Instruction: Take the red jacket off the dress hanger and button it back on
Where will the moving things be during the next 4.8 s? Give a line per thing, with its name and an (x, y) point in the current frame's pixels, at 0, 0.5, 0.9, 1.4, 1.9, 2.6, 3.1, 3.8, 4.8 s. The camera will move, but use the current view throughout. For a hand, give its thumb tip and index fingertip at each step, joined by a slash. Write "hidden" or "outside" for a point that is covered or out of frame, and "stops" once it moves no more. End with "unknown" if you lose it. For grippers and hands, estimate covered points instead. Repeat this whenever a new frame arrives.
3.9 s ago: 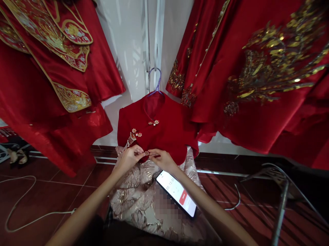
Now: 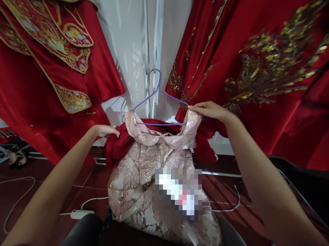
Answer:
red velvet jacket: (157, 128) (164, 134) (164, 134) (164, 134) (164, 134) (164, 134) (164, 134) (121, 147) (134, 132)
left hand: (120, 136)/(121, 134) (131, 111)/(132, 112) (122, 121)/(121, 123) (154, 127)/(154, 130) (153, 134)/(153, 138) (153, 131)/(154, 132) (120, 121)/(123, 124) (120, 139)/(119, 135) (140, 111)/(138, 113)
right hand: (190, 108)/(191, 114) (189, 108)/(189, 107) (201, 117)/(202, 118) (189, 123)/(187, 123) (207, 120)/(206, 120) (186, 101)/(186, 102) (185, 101)/(185, 103) (184, 103)/(183, 105) (180, 114)/(180, 113)

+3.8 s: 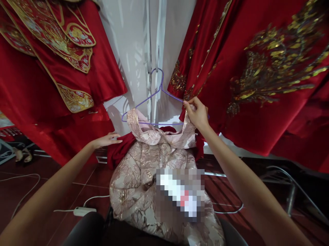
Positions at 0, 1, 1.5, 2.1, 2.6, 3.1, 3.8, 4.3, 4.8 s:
red velvet jacket: (122, 147) (135, 132) (154, 117) (158, 116) (162, 119) (160, 119) (158, 132) stops
pale pink brocade dress: (157, 174) (154, 190) stops
left hand: (122, 139)/(121, 135) (142, 111)/(139, 113) (138, 113)/(135, 114) (141, 117)/(140, 115) (142, 116)/(141, 113) (151, 114)/(150, 114) (155, 126)/(152, 121) (156, 131)/(156, 131) (157, 129)/(155, 131)
right hand: (186, 103)/(186, 105) (182, 114)/(182, 113) (175, 108)/(179, 105) (205, 120)/(203, 110) (164, 130)/(160, 125) (167, 124)/(168, 118) (161, 127)/(159, 122) (161, 127)/(158, 123) (160, 126)/(156, 118)

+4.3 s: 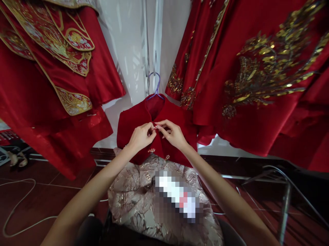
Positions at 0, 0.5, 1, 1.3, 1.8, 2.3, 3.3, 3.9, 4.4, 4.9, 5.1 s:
left hand: (154, 132)/(154, 133) (155, 130)/(153, 132) (155, 132)/(156, 133) (156, 134)/(161, 132) (139, 145)/(137, 139) (139, 142)/(138, 137) (140, 138)/(141, 134) (138, 140)/(136, 135) (133, 152)/(134, 148) (136, 154)/(137, 150) (136, 152)/(139, 148)
right hand: (159, 128)/(156, 124) (158, 128)/(154, 120) (158, 130)/(153, 119) (155, 149)/(159, 126) (174, 137)/(173, 132) (148, 144)/(144, 136) (144, 135)/(143, 130) (145, 147)/(145, 131) (165, 151)/(162, 148) (159, 154)/(159, 150) (160, 155)/(160, 153)

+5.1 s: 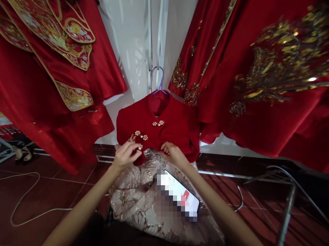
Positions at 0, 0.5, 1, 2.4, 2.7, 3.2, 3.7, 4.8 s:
left hand: (138, 150)/(141, 146) (147, 156)/(148, 157) (148, 156)/(149, 155) (149, 155)/(150, 154) (149, 155)/(151, 155) (152, 156)/(150, 156) (150, 151)/(148, 150) (143, 136)/(143, 135)
right hand: (162, 153)/(162, 151) (160, 157)/(160, 154) (153, 153)/(153, 151) (157, 154)/(156, 151) (155, 157)/(154, 154) (153, 155)/(154, 154) (154, 154)/(156, 150) (166, 157)/(164, 150)

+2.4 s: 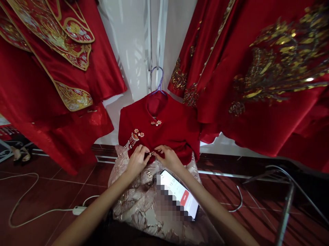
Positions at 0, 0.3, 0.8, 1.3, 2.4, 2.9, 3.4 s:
left hand: (149, 155)/(150, 154) (149, 155)/(151, 155) (152, 156)/(150, 155) (150, 151)/(148, 150) (142, 136)/(143, 135) (144, 135)/(142, 137) (160, 126)/(159, 122)
right hand: (157, 154)/(156, 151) (155, 156)/(154, 154) (153, 155)/(153, 153) (153, 154)/(155, 150) (166, 157)/(164, 150) (164, 156)/(163, 150) (171, 164)/(168, 156)

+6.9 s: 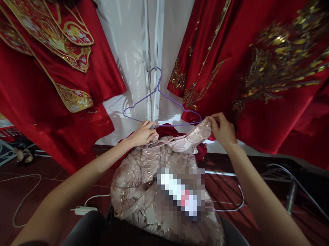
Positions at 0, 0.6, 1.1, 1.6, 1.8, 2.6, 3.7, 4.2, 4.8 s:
red velvet jacket: (167, 132) (167, 132) (167, 132) (167, 132) (167, 132) (167, 132) (167, 132) (126, 148) (122, 144)
pale pink brocade dress: (157, 178) (156, 178) (157, 179) (157, 179) (158, 178) (157, 174) stops
left hand: (157, 135)/(157, 137) (154, 134)/(155, 137) (153, 134)/(154, 137) (164, 135)/(165, 139) (164, 130)/(167, 132) (125, 116)/(126, 118) (130, 103)/(134, 110) (135, 138)/(133, 136) (117, 135)/(116, 136)
right hand: (211, 120)/(210, 120) (212, 119)/(212, 119) (211, 118)/(211, 119) (197, 101)/(195, 102) (190, 99)/(188, 99) (193, 98)/(193, 99) (191, 101)/(190, 104) stops

